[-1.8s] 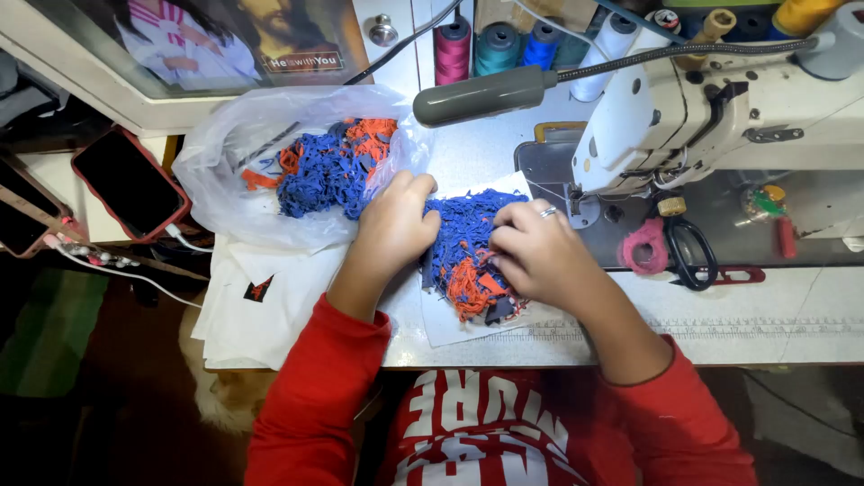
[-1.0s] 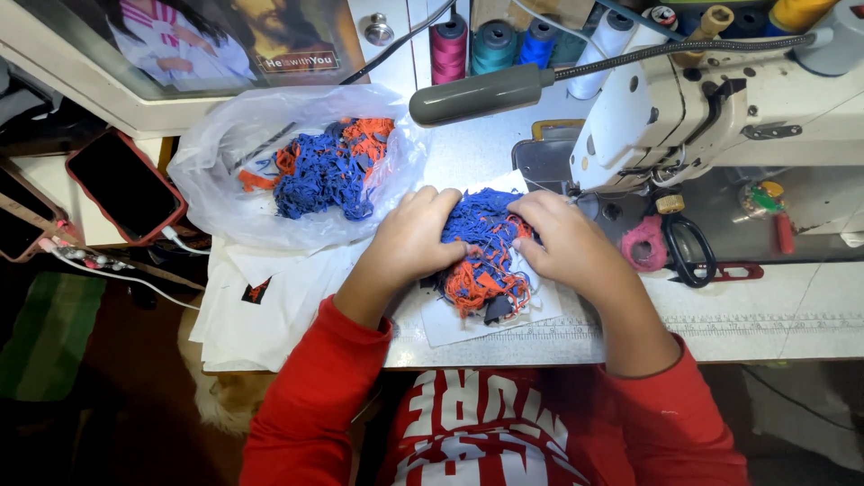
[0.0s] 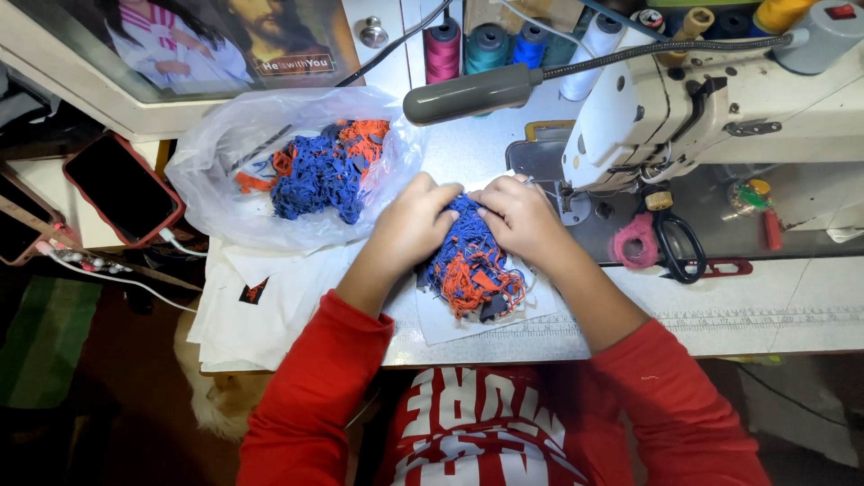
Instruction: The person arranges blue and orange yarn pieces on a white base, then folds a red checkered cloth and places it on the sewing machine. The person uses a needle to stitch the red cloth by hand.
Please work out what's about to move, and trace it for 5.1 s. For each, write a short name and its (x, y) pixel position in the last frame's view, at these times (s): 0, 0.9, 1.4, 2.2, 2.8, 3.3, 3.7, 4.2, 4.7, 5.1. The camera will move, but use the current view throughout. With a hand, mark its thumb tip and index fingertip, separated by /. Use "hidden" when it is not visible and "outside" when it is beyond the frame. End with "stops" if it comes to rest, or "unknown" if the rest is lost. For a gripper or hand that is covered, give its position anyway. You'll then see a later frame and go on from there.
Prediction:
small dark gray fabric strip: hidden (423, 262) (423, 262) (440, 218) (444, 217) (447, 216) (454, 217) (498, 256) (480, 257) (468, 257)
left hand: (454, 216)/(459, 192) (410, 207)/(419, 193) (416, 206)/(420, 192) (431, 232)/(443, 202) (439, 226)/(447, 195) (441, 225)/(450, 196) (448, 219)/(455, 184) (450, 239)/(467, 218) (452, 238)/(451, 213) (441, 238)/(446, 218)
right hand: (477, 211)/(471, 198) (453, 244)/(447, 217) (448, 259)/(448, 253) (457, 222)/(463, 225) (459, 216)/(465, 229) (461, 214)/(467, 227) (457, 232)/(453, 206) (510, 231)/(497, 235) (455, 296)/(463, 269) (461, 304)/(460, 286)

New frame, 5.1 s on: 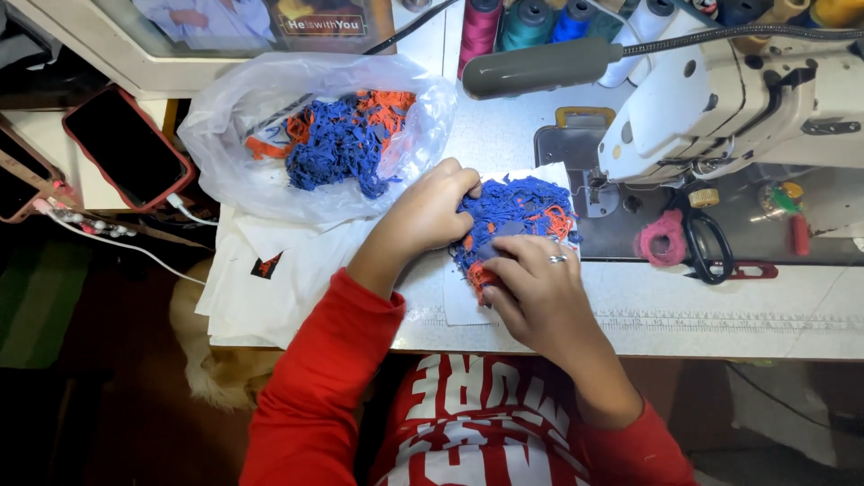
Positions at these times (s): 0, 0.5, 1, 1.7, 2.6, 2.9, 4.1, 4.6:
pile of blue and orange yarn scraps: (510, 232) (511, 234) (519, 243) (526, 244) (510, 244) (509, 247) (497, 246) (509, 248)
small dark gray fabric strip: (505, 238) (504, 243) (504, 249) (520, 260) (503, 251) stops
left hand: (467, 217)/(473, 197) (464, 222)/(478, 208) (481, 262)/(485, 240) (519, 282)/(540, 218) (549, 259)/(559, 215) (457, 158)/(464, 151) (447, 176)/(459, 173) (444, 173)/(457, 163)
right hand: (487, 286)/(488, 268) (473, 297)/(480, 288) (536, 301)/(532, 275) (567, 287)/(564, 267) (559, 306)/(553, 289) (574, 245)/(563, 219) (486, 201)/(476, 184) (468, 223)/(465, 209)

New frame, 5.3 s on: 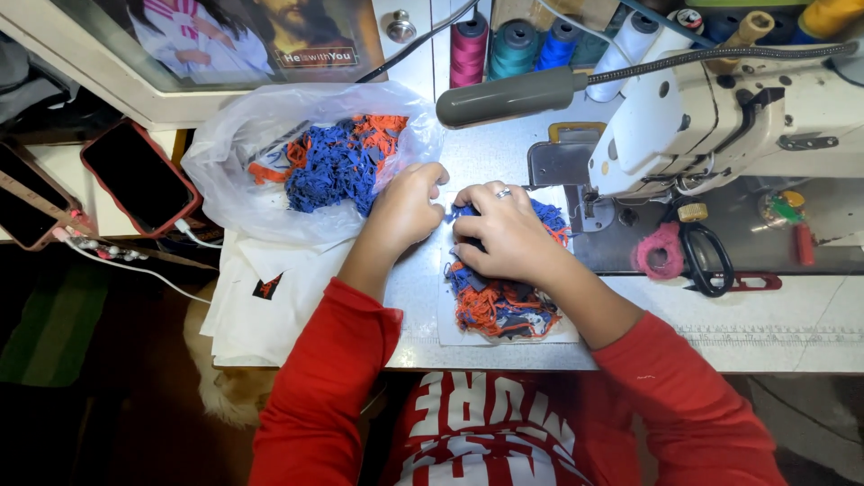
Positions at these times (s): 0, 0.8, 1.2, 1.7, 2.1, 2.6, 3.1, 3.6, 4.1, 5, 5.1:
pile of blue and orange yarn scraps: (506, 273) (504, 266) (513, 266) (511, 258) (514, 262) (497, 273) (477, 286) (469, 286) stops
clump of blue yarn: hidden hidden hidden hidden hidden hidden (323, 164) (342, 136) (340, 118) (414, 152) (449, 184)
left hand: (433, 208)/(445, 186) (472, 213)/(479, 191) (527, 274)/(539, 225) (486, 327)/(486, 293) (536, 299)/(537, 258) (535, 274)/(547, 222) (525, 282)/(506, 266) (513, 263)/(519, 227) (327, 157)/(326, 130) (346, 177)/(342, 151) (347, 174)/(342, 155)
right hand: (460, 251)/(464, 242) (525, 202)/(517, 193) (555, 243)/(543, 229) (535, 315)/(543, 310) (564, 299)/(560, 284) (546, 281)/(539, 272) (367, 213)/(337, 172) (372, 111)/(354, 100) (359, 97)/(341, 77) (435, 132)/(442, 106) (451, 164)/(460, 157)

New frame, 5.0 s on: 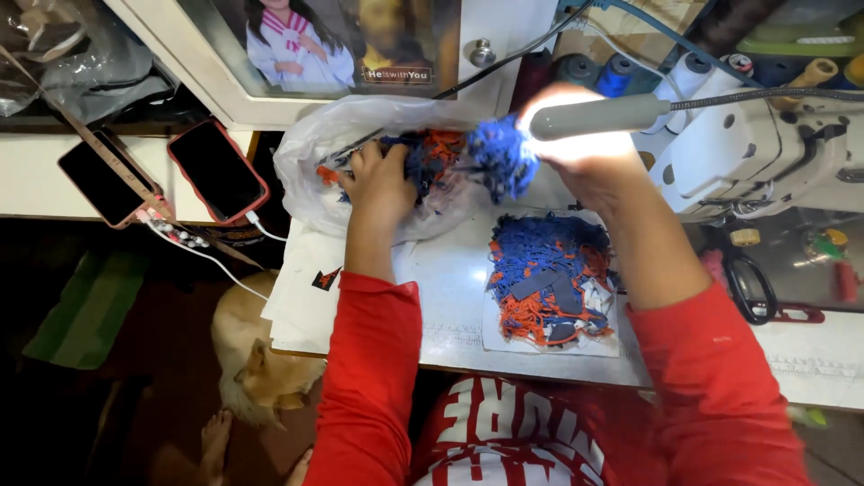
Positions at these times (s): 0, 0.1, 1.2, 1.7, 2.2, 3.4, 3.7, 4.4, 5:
pile of blue and orange yarn scraps: (551, 279) (551, 279) (568, 275) (564, 272) (564, 271) (547, 284) (545, 286) (542, 281) (534, 283)
clump of blue yarn: (501, 155) (529, 187) (585, 288) (590, 297) (587, 292) (574, 314) (567, 306) stops
loose tangle of blue and orange yarn: (409, 162) (409, 161) (392, 165) stops
left hand: (408, 182)/(406, 157) (409, 179)/(405, 161) (554, 257)/(567, 237) (567, 307)/(576, 277) (553, 312)/(557, 277) (577, 303)/(573, 245) (566, 257)/(567, 212) (513, 197)/(520, 190) (488, 228)/(494, 222)
right hand: (518, 140)/(527, 117) (528, 170)/(538, 164) (585, 321)/(591, 280) (603, 317)/(598, 303) (605, 292)/(599, 274) (594, 291)/(607, 250) (601, 285)/(600, 251) (574, 245)/(566, 217) (563, 229)/(556, 225)

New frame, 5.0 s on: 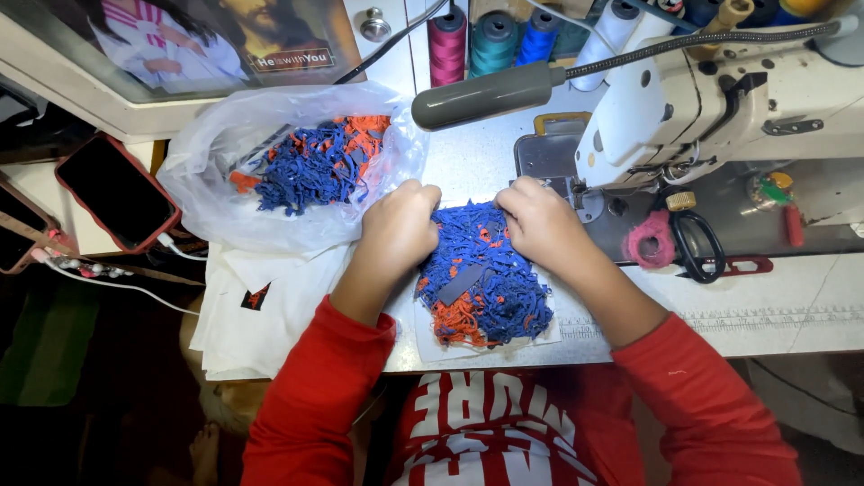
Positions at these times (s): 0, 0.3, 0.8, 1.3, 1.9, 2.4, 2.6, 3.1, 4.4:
small dark gray fabric strip: (459, 283) hidden hidden hidden (459, 288) (454, 285) (455, 275) hidden (478, 310)
left hand: (424, 222)/(431, 215) (493, 281)/(484, 269) (497, 308)/(489, 269) (496, 332)/(492, 277) (431, 254)/(425, 244) (435, 309)/(417, 299) (453, 318)/(433, 303) (426, 307)/(427, 296) (473, 335)/(466, 312)
right hand: (506, 212)/(499, 208) (520, 249)/(534, 255) (526, 255)/(542, 256) (520, 317)/(528, 299) (467, 322)/(467, 303) (467, 313)/(467, 302) (465, 316)/(461, 294) (473, 306)/(484, 303) (511, 333)/(511, 299)

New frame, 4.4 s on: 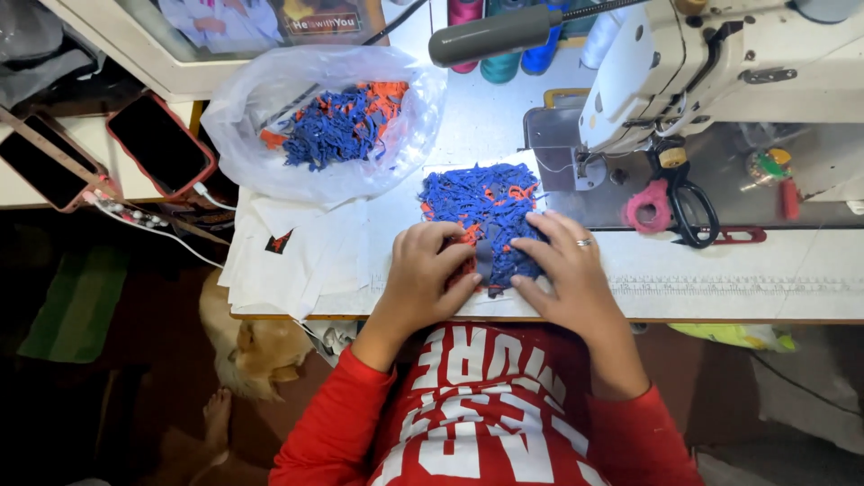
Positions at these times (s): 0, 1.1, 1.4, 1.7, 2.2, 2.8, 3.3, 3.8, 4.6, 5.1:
left hand: (478, 276)/(472, 255) (375, 132)/(376, 112) (435, 148)/(457, 135) (440, 162)/(464, 141) (467, 103)/(490, 72) (519, 122)/(545, 84) (451, 139)/(482, 119) (448, 139)/(453, 132) (510, 90)/(505, 74) (450, 106)/(462, 94)
right hand: (513, 277)/(514, 244) (509, 269)/(516, 224) (511, 268)/(519, 223) (511, 265)/(518, 219) (514, 262)/(522, 217) (516, 259)/(523, 216) (518, 261)/(524, 218) (518, 258)/(523, 218) (519, 258)/(524, 219) (515, 263)/(517, 223)

